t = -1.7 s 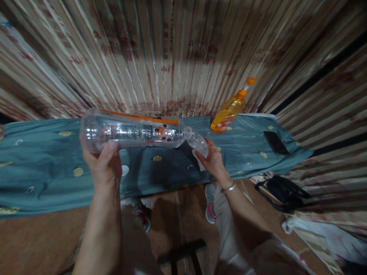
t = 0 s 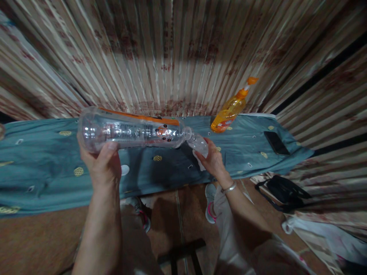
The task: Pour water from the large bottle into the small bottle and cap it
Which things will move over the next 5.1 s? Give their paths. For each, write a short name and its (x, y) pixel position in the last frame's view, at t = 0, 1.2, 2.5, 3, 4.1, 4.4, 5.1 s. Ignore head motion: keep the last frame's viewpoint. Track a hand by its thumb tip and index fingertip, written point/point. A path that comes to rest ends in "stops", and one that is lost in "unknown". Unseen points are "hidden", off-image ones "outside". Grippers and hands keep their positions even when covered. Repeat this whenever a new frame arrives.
left hand: (119, 145)/(97, 125) (117, 145)/(94, 122) (116, 146)/(93, 121) (116, 145)/(93, 123) (117, 145)/(90, 123) (117, 146)/(87, 123) (115, 146)/(86, 123)

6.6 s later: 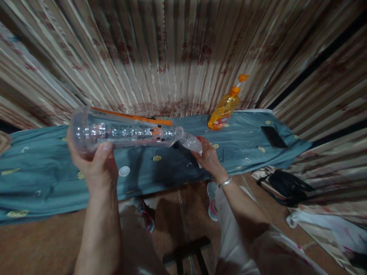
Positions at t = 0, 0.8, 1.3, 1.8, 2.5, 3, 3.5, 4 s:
large clear bottle with orange strap: (123, 131) (127, 128) (130, 126) (135, 121) (140, 114) (140, 113) (142, 112) (144, 111)
small clear bottle with pink label: (191, 142) (192, 140) (193, 139) (195, 138) stops
left hand: (115, 148)/(86, 122) (119, 146)/(85, 115) (123, 144)/(91, 116) (126, 141)/(88, 108) (129, 135)/(93, 98) (130, 134)/(88, 95) (131, 134)/(89, 92) (132, 134)/(90, 89)

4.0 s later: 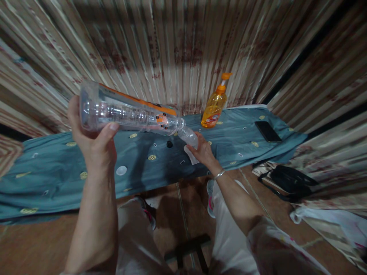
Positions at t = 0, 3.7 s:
large clear bottle with orange strap: (128, 113) (135, 101)
left hand: (117, 134)/(79, 98) (120, 124)/(79, 79)

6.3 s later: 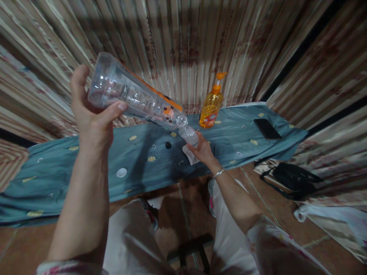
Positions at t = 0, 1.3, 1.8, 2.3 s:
large clear bottle with orange strap: (135, 95) (140, 89) (141, 89) (138, 117)
left hand: (124, 119)/(83, 68) (128, 110)/(94, 59) (129, 113)/(94, 61) (129, 134)/(98, 106)

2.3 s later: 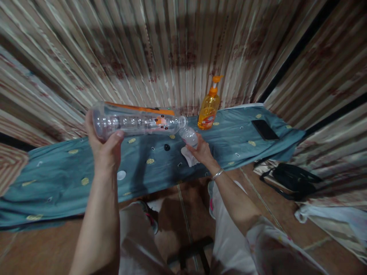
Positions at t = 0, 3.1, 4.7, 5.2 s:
large clear bottle with orange strap: (135, 121) (129, 148) (127, 145) (127, 145)
small clear bottle with pink label: (189, 135) (195, 135) (181, 143) (176, 146)
left hand: (126, 138)/(96, 111) (145, 166)/(132, 160) (191, 155)/(178, 144) (187, 158)/(175, 147)
right hand: (186, 145)/(192, 134) (190, 143)/(196, 137) (190, 135)/(190, 134) unknown

